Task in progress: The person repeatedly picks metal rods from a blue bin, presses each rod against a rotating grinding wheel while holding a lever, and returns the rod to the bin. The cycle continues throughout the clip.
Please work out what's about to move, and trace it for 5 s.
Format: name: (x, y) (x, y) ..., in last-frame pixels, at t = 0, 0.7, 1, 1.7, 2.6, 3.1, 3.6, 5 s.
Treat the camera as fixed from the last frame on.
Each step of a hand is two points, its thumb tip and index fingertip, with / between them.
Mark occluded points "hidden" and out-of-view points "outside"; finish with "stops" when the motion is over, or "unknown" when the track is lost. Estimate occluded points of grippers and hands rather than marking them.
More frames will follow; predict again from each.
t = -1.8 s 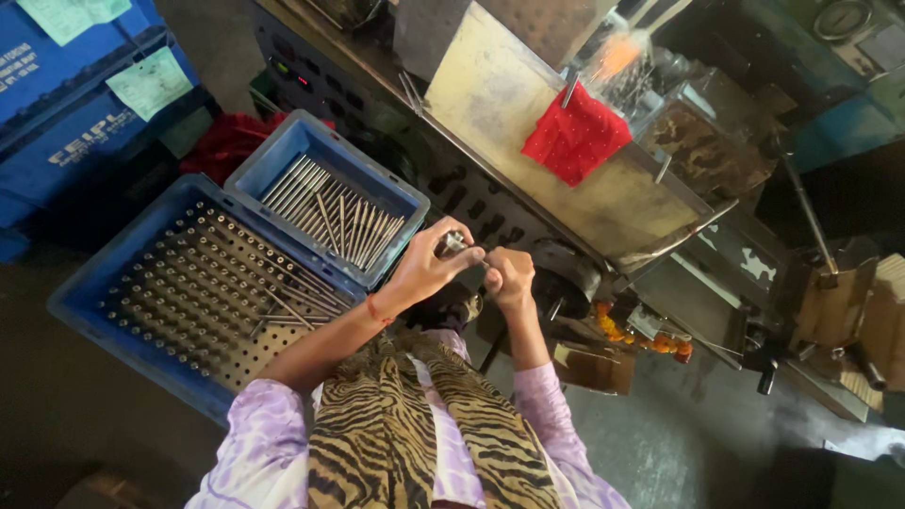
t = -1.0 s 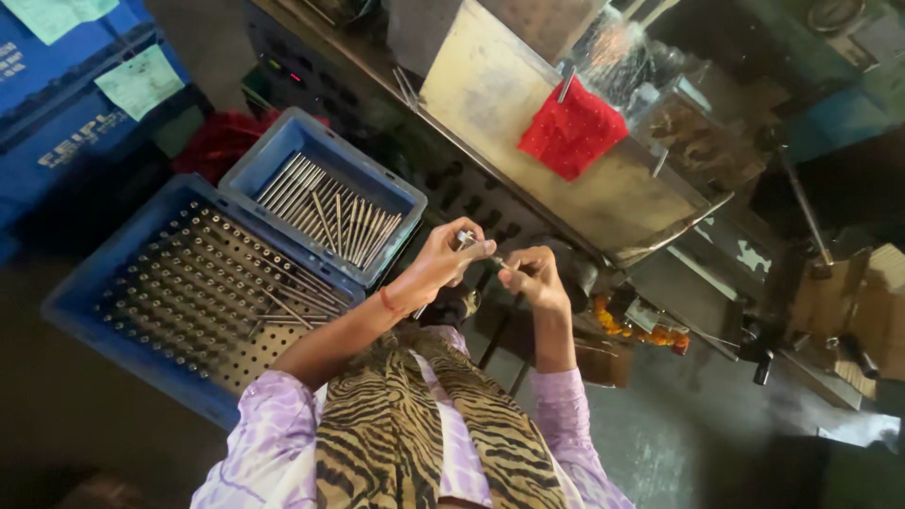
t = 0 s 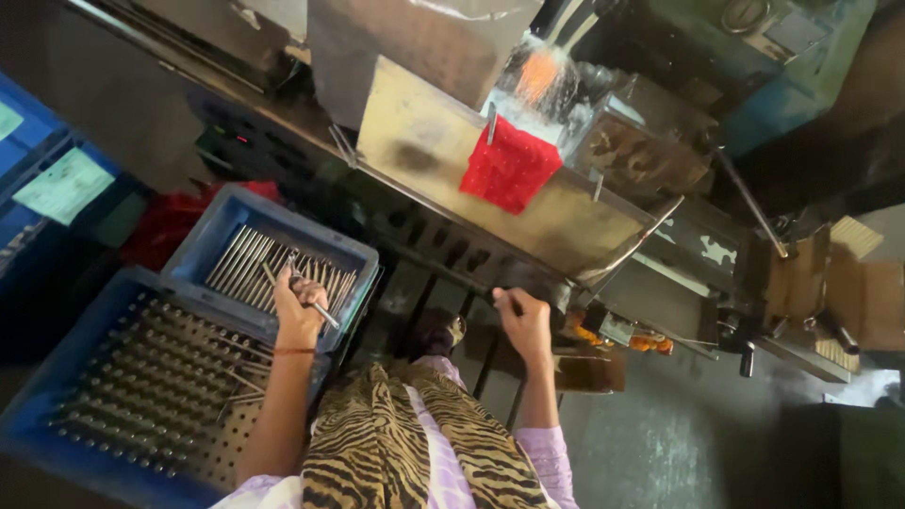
long metal lever: (752, 202) (752, 202) (742, 208) (735, 208) (735, 205) (736, 206) (733, 207) (738, 201)
steel rod: (317, 307) (496, 203) (556, 128) (540, 108) (537, 112) (536, 110) (538, 97) (538, 64)
metal ring clamp: (296, 279) hidden hidden hidden hidden hidden hidden (521, 43)
left hand: (285, 257)/(296, 279) (526, 149)/(521, 151) (574, 72)/(563, 78) (556, 44)/(544, 46) (546, 50)/(536, 49) (547, 51)/(540, 49) (547, 53)/(533, 43) (547, 40)/(519, 30)
right hand: (496, 291)/(501, 298) (693, 209)/(693, 221) (776, 220)/(786, 229) (779, 234)/(769, 255) (784, 235)/(770, 257) (781, 236)/(768, 258) (775, 243)/(761, 264) (780, 238)/(768, 260)

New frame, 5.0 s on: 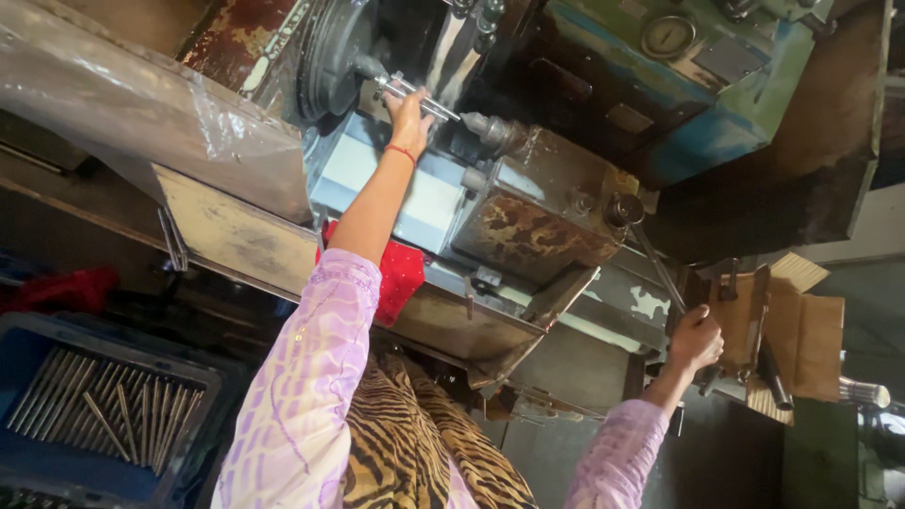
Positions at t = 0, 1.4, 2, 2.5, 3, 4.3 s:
long metal lever: (658, 266) (668, 285) stops
steel rod: (417, 106) (416, 103) (366, 173) (217, 307) (138, 376) (135, 407)
metal ring clamp: (396, 82) (392, 82) (369, 80) hidden hidden hidden
metal ring clamp: (385, 89) (379, 86) (367, 155) (220, 298) (140, 368) (127, 401)
left hand: (427, 77)/(396, 61) (417, 65)/(392, 58) (395, 169)/(387, 179) (245, 295)/(228, 303) (162, 345)/(159, 380) (148, 393)/(165, 393)
right hand: (707, 299)/(696, 318) (654, 343)/(691, 328) (543, 403)/(538, 391) (350, 332)/(345, 337) (199, 354)/(203, 362) (159, 397)/(164, 383)

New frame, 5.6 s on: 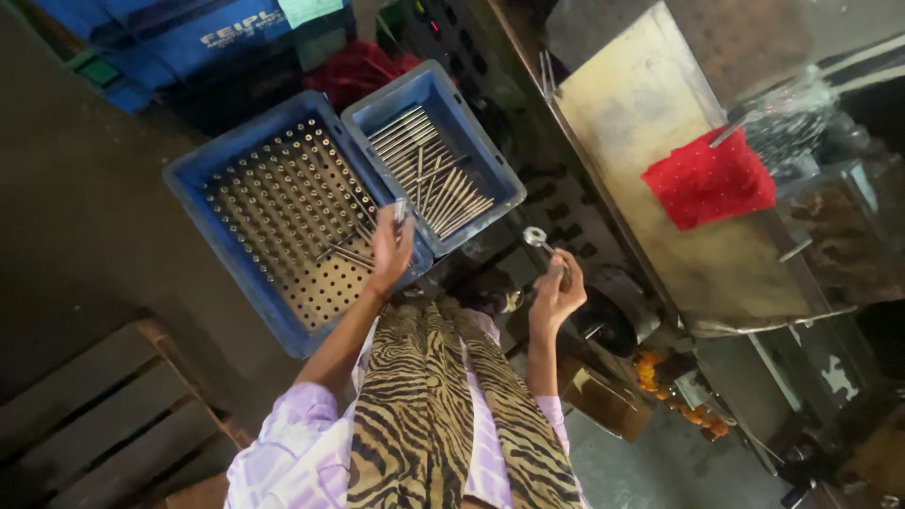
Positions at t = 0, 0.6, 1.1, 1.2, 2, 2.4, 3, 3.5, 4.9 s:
long metal lever: (891, 353) (891, 353) (891, 353) (891, 353) (891, 353) (891, 353) (891, 353) (891, 353) outside
steel rod: (400, 215) (523, 230) (521, 236) (486, 266) (562, 280) (526, 307) (540, 272) (415, 247) (732, 183)
metal ring clamp: (534, 238) (532, 225) (540, 224) (540, 228) (569, 277) (580, 273) (553, 264) (410, 215) hidden
small hex key: hidden (555, 245) (562, 253) (558, 257) (587, 309) (588, 319) (558, 303) hidden hidden
left hand: (411, 221)/(411, 217) (542, 239)/(544, 216) (560, 246)/(555, 236) (559, 244)/(551, 242) (591, 300)/(581, 287) (597, 291)/(588, 286) (565, 278)/(557, 276) (412, 193)/(405, 215) (810, 151)/(786, 152)
right hand: (557, 258)/(556, 252) (562, 254)/(556, 245) (575, 264)/(557, 272) (562, 265)/(559, 270) (577, 316)/(584, 316) (578, 336)/(592, 341) (553, 313)/(560, 325) (530, 323)/(534, 333) outside

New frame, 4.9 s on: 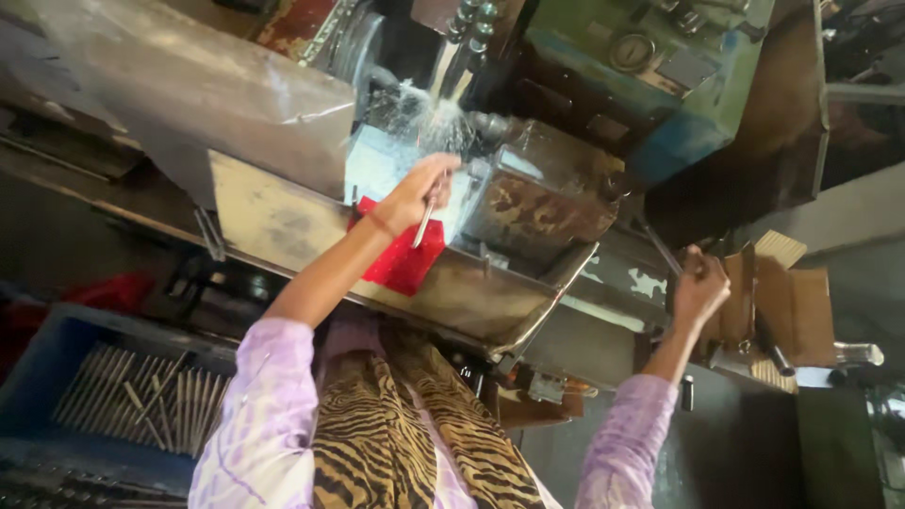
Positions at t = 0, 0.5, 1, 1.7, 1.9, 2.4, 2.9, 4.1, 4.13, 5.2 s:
steel rod: hidden hidden hidden (432, 106) (430, 115) (453, 113) (436, 121) (427, 120) (427, 122) (304, 309)
steel rod: (426, 218) (445, 155) (439, 149) (438, 142) (441, 138) (460, 107) (445, 114) (436, 102) stops
metal ring clamp: hidden hidden hidden (405, 92) (405, 95) (423, 87) (404, 99) (391, 97) (394, 96) (295, 288)
metal ring clamp: hidden hidden hidden hidden hidden (434, 83) (415, 95) (405, 89) (405, 89) hidden
left hand: (457, 160)/(444, 169) (444, 89)/(429, 92) (438, 96)/(425, 95) (436, 96)/(423, 90) (437, 95)/(424, 88) (460, 90)/(445, 75) (443, 95)/(422, 83) (424, 72)/(401, 71) (424, 66)/(403, 66) (287, 270)/(300, 277)
right hand: (692, 246)/(693, 252) (692, 259)/(689, 279) (701, 266)/(694, 282) (700, 270)/(691, 290) (698, 272)/(689, 291) (704, 269)/(695, 284) (705, 269)/(695, 283) (642, 336)/(670, 337) (630, 344)/(654, 346) (482, 234)/(494, 241)

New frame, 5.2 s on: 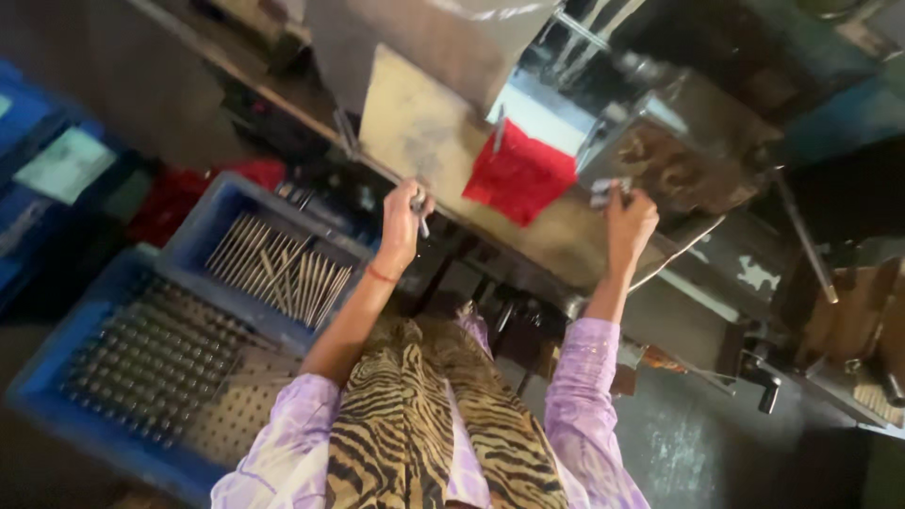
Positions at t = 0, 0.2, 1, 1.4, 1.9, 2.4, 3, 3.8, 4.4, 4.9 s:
steel rod: (421, 221) (414, 231) (400, 278) (439, 276) (440, 269) (401, 250) (322, 276) (315, 258) hidden hidden
metal ring clamp: (417, 199) (393, 218) (357, 262) (404, 266) (402, 238) (400, 247) (323, 271) (312, 244) (424, 292) (429, 305)
small metal gauge: (609, 191) (521, 221) (434, 288) (471, 277) (647, 207) hidden hidden hidden hidden hidden
left hand: (413, 181)/(423, 190) (392, 200)/(397, 181) (357, 240)/(362, 230) (407, 242)/(412, 233) (424, 223)/(420, 229) (428, 237)/(422, 255) (345, 259)/(341, 282) (330, 253)/(334, 255) (287, 343)/(282, 345) (278, 380)/(268, 357)
right hand: (606, 183)/(615, 192) (516, 220)/(514, 215) (434, 289)/(436, 291) (472, 272)/(471, 282) (635, 196)/(647, 205) (567, 220)/(566, 217) (380, 261)/(375, 275) (339, 254)/(340, 243) (445, 318)/(449, 306) (446, 328)/(452, 319)

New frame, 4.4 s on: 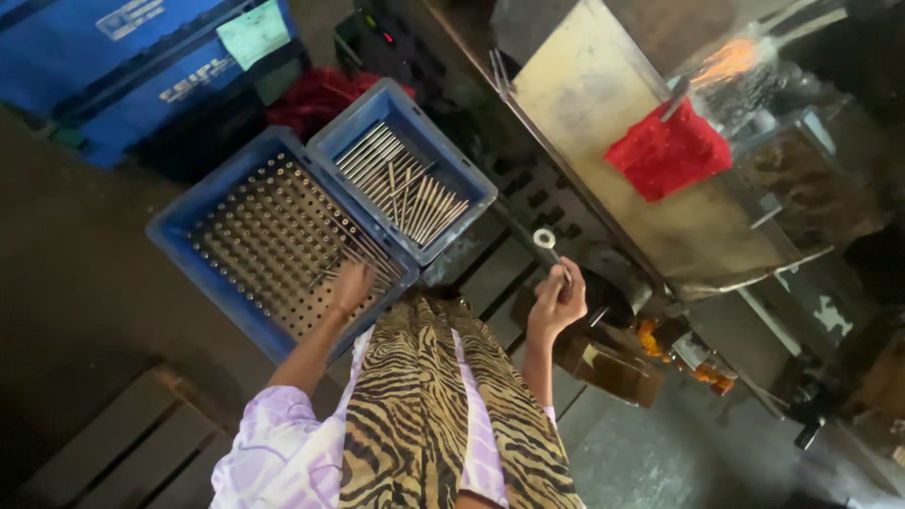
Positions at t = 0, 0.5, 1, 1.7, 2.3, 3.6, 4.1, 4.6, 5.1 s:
steel rod: hidden hidden hidden (477, 230) (628, 281) (581, 264) (532, 268) (607, 236) (717, 163)
metal ring clamp: (544, 239) (540, 254) (552, 265) (597, 257) (629, 279) (585, 262) (568, 253) (616, 232) (757, 129)
small hex key: hidden hidden hidden hidden hidden (598, 294) (579, 298) (628, 273) hidden
left hand: (385, 258)/(378, 259) (361, 291)/(357, 268) (361, 288)/(367, 274) (482, 238)/(482, 230) (644, 297)/(646, 276) (606, 286)/(597, 271) (581, 274)/(575, 268) (641, 251)/(630, 245) (787, 118)/(768, 120)
right hand: (560, 266)/(563, 258) (552, 279)/(557, 272) (566, 290)/(571, 282) (620, 286)/(617, 277) (662, 305)/(650, 297) (602, 295)/(606, 295) (573, 313)/(568, 319) (631, 284)/(624, 291) (887, 265)/(883, 278)

